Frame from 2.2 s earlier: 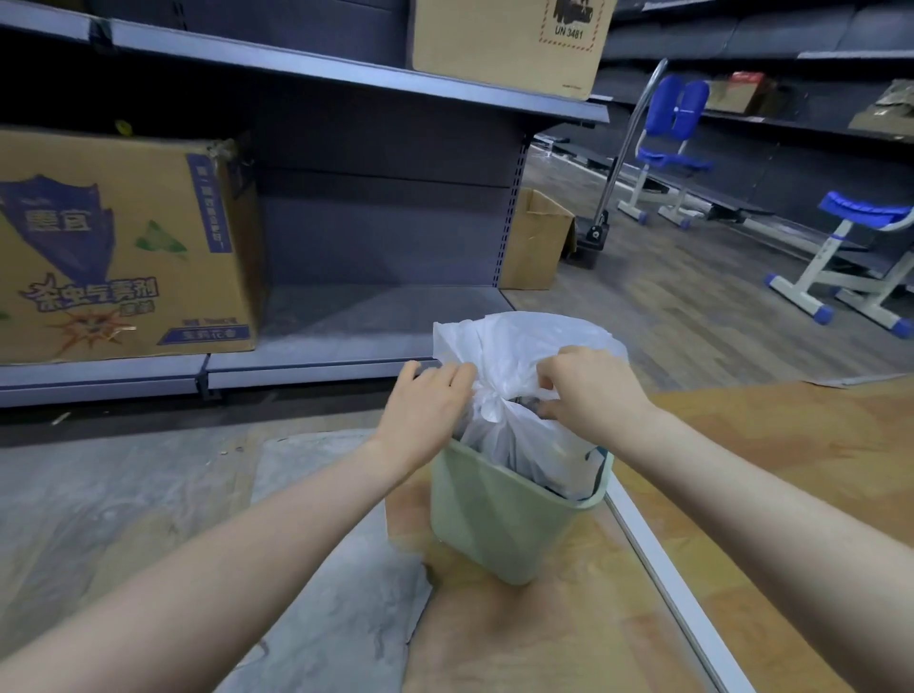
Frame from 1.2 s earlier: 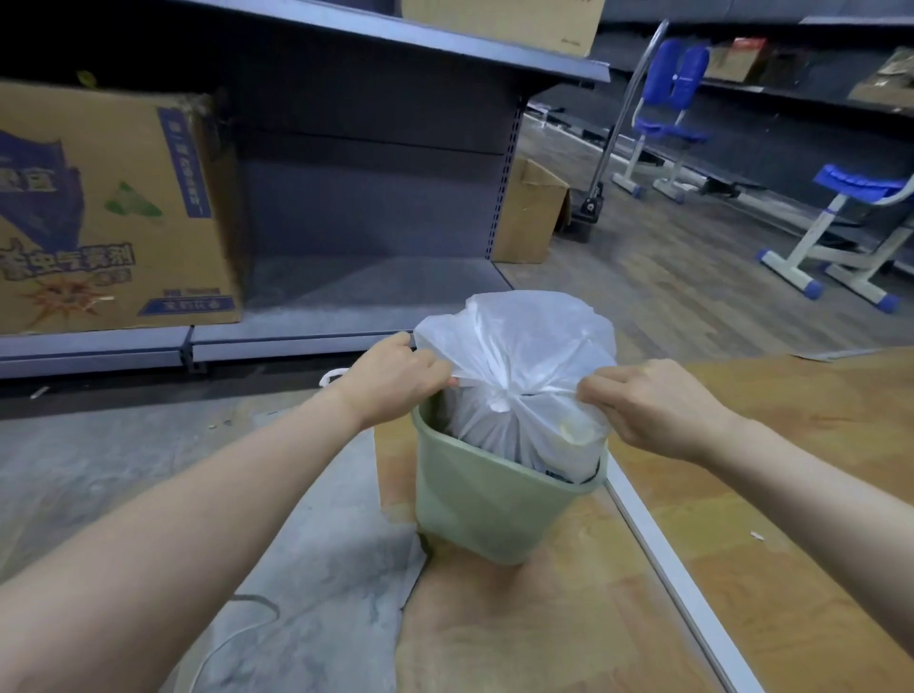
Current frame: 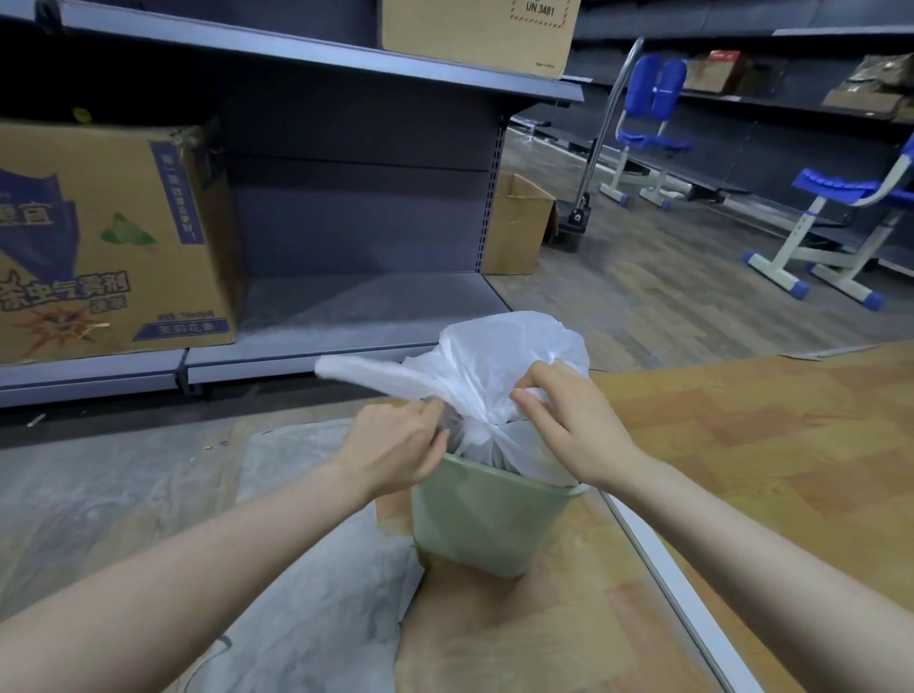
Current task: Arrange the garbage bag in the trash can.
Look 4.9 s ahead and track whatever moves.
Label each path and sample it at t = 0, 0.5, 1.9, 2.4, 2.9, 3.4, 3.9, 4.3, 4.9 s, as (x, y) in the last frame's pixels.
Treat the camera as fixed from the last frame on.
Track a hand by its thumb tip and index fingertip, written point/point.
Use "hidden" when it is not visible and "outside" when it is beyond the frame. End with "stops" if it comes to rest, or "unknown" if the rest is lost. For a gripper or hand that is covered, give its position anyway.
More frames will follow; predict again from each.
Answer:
full white plastic garbage bag with blue print: (500, 389) (505, 397) (496, 397) (494, 407) (485, 407) (486, 411) (489, 407) (494, 408) (497, 414)
left hand: (438, 431)/(422, 438) (475, 387)/(472, 408) (489, 330)/(522, 343) (493, 355)/(484, 359) (481, 370)/(473, 357) (471, 369)/(460, 341) (478, 379)/(504, 362) (500, 379)/(503, 385) (490, 368)/(491, 386)
right hand: (518, 390)/(522, 406) (522, 382)/(521, 415) (515, 336)/(505, 336) (490, 328)/(493, 358) (498, 346)/(489, 342) (480, 392)/(474, 395) (507, 380)/(503, 371) (523, 374)/(514, 381) (549, 401)/(528, 389)

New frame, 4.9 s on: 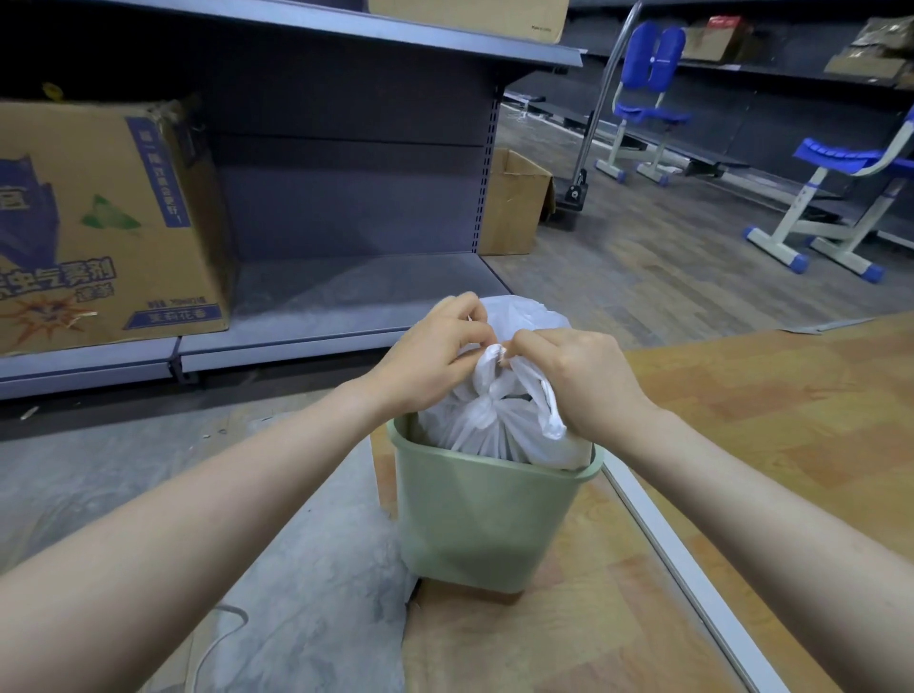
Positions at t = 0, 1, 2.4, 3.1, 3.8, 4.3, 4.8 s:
full white plastic garbage bag with blue print: (500, 393) (503, 399) (507, 434) (492, 414) (489, 414) (490, 422) (498, 425)
left hand: (492, 346)/(493, 365) (430, 360)/(433, 383) (435, 421)/(447, 438) (456, 428)/(439, 430) (456, 430)/(445, 442) (454, 430)/(438, 437) (453, 411)/(434, 438)
right hand: (553, 379)/(531, 366) (532, 400)/(554, 410) (536, 446)/(600, 478) (502, 521)/(522, 503) (479, 467)/(499, 493) (503, 440)/(513, 430) (493, 482)/(548, 503)

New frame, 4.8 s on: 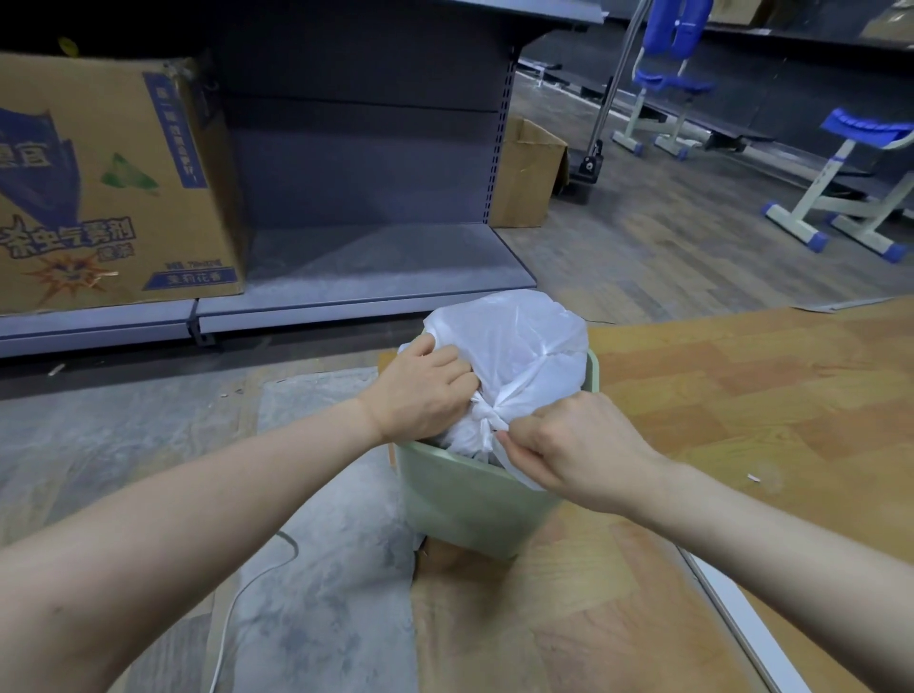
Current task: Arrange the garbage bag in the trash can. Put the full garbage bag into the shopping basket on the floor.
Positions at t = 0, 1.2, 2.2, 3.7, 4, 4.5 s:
full white plastic garbage bag with blue print: (508, 377) (500, 360) (521, 333) (569, 287) (578, 265) (617, 176)
left hand: (465, 365)/(446, 392) (468, 456)/(442, 416) (471, 426)/(467, 407) (497, 419)/(468, 401) (502, 238)/(462, 277) (474, 166)/(457, 175)
right hand: (502, 428)/(555, 447) (512, 442)/(507, 435) (576, 404)/(551, 373) (625, 177)/(603, 157) (612, 151)/(601, 138) (658, 60)/(639, 53)

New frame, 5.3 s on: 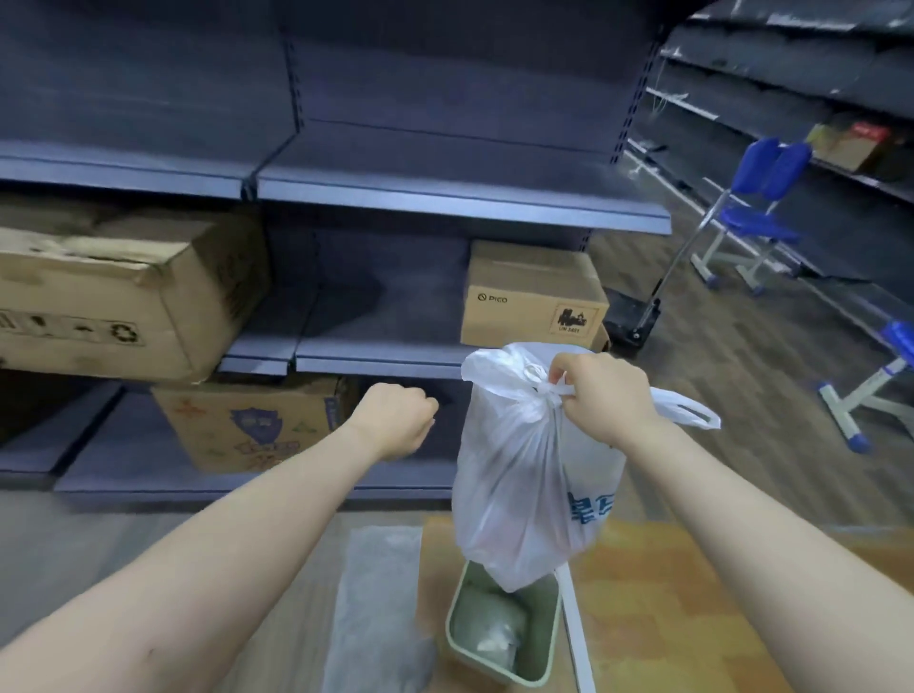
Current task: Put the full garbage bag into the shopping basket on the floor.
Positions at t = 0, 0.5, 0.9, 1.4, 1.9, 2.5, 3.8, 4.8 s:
full white plastic garbage bag with blue print: (531, 464) (371, 420) outside outside outside outside outside outside
left hand: (435, 411)/(418, 408) (224, 390)/(218, 387) outside outside outside outside outside outside
right hand: (568, 386)/(551, 372) (399, 294)/(380, 284) (66, 304)/(48, 297) outside outside outside outside outside

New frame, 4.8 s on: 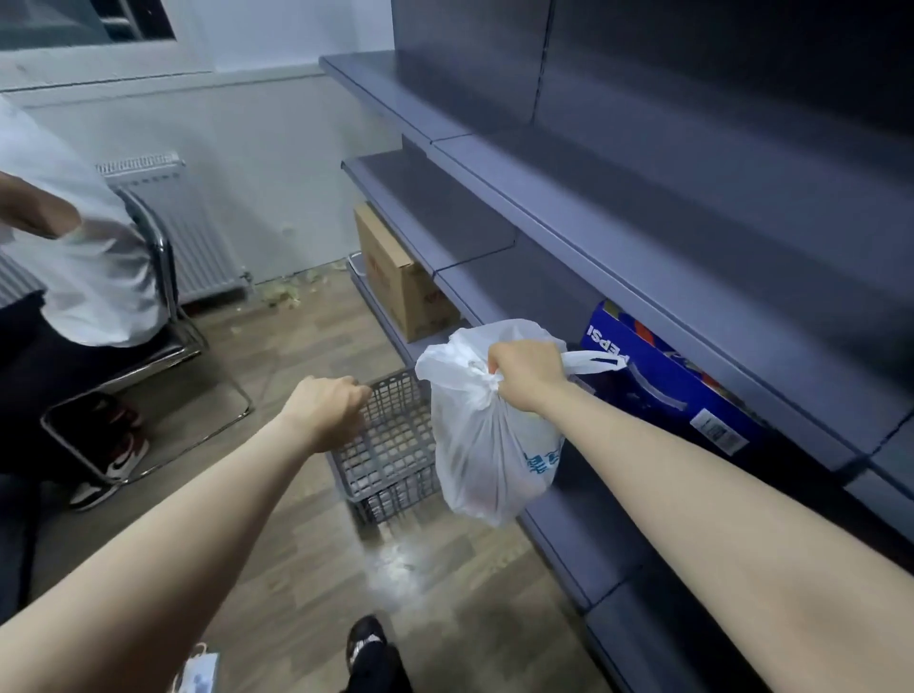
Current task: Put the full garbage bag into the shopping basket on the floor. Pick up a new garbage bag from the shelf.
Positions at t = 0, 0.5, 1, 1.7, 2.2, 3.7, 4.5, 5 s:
full white plastic garbage bag with blue print: (493, 426) (427, 337) (399, 291) (376, 326) (379, 392) (386, 426) (386, 426) hidden
left hand: (366, 405)/(359, 398) (344, 283)/(341, 279) (332, 249)/(334, 245) (339, 277)/(344, 275) (361, 324)/(366, 323) (402, 364)/(409, 365) (369, 483)/(382, 486) (474, 646)/(489, 649)
right hand: (506, 372)/(492, 365) (446, 292)/(438, 287) (413, 262)/(408, 262) (386, 324)/(386, 318) (369, 402)/(372, 397) (414, 432)/(428, 436) (383, 585)/(410, 598) outside

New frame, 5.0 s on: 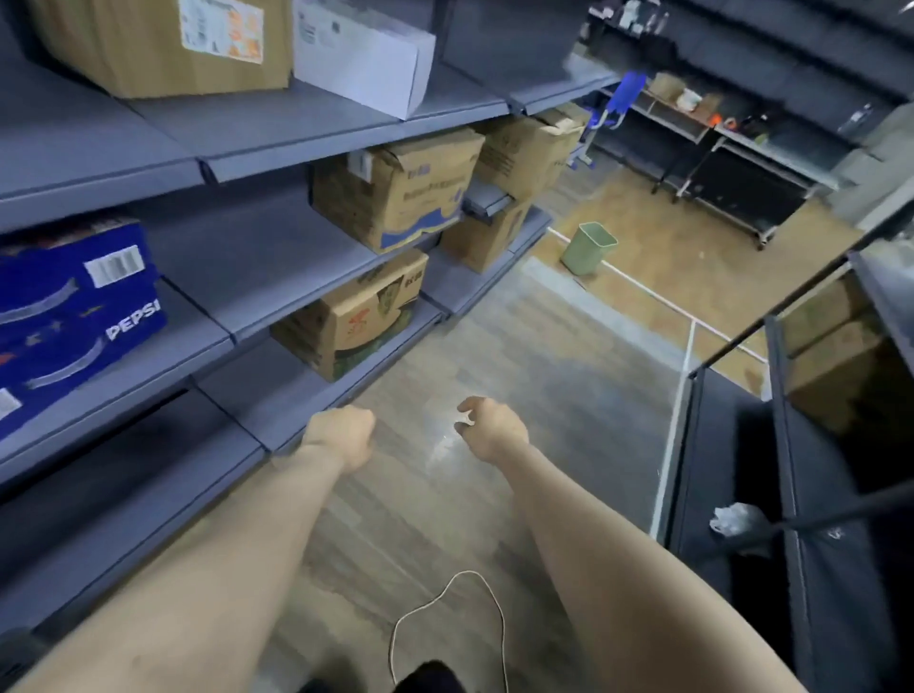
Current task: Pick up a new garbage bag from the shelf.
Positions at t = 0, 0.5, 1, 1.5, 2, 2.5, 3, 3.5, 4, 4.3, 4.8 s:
left hand: (364, 431)/(359, 427) (529, 339)/(522, 335) (704, 331)/(694, 325) (740, 324)/(735, 320) (744, 308)/(741, 306) (767, 325)/(770, 320) (765, 300)/(776, 300) (777, 349)/(785, 352) (744, 391)/(754, 393) (721, 417)/(731, 421) (692, 441)/(701, 443)
right hand: (459, 422)/(460, 408) (613, 365)/(610, 357) (770, 397)/(762, 391) (779, 396)/(775, 394) (780, 383)/(778, 387) (802, 398)/(801, 403) (784, 372)/(787, 380) (771, 402)/(774, 416) (739, 436)/(745, 450) (712, 463)/(719, 476) (704, 495)/(716, 507)

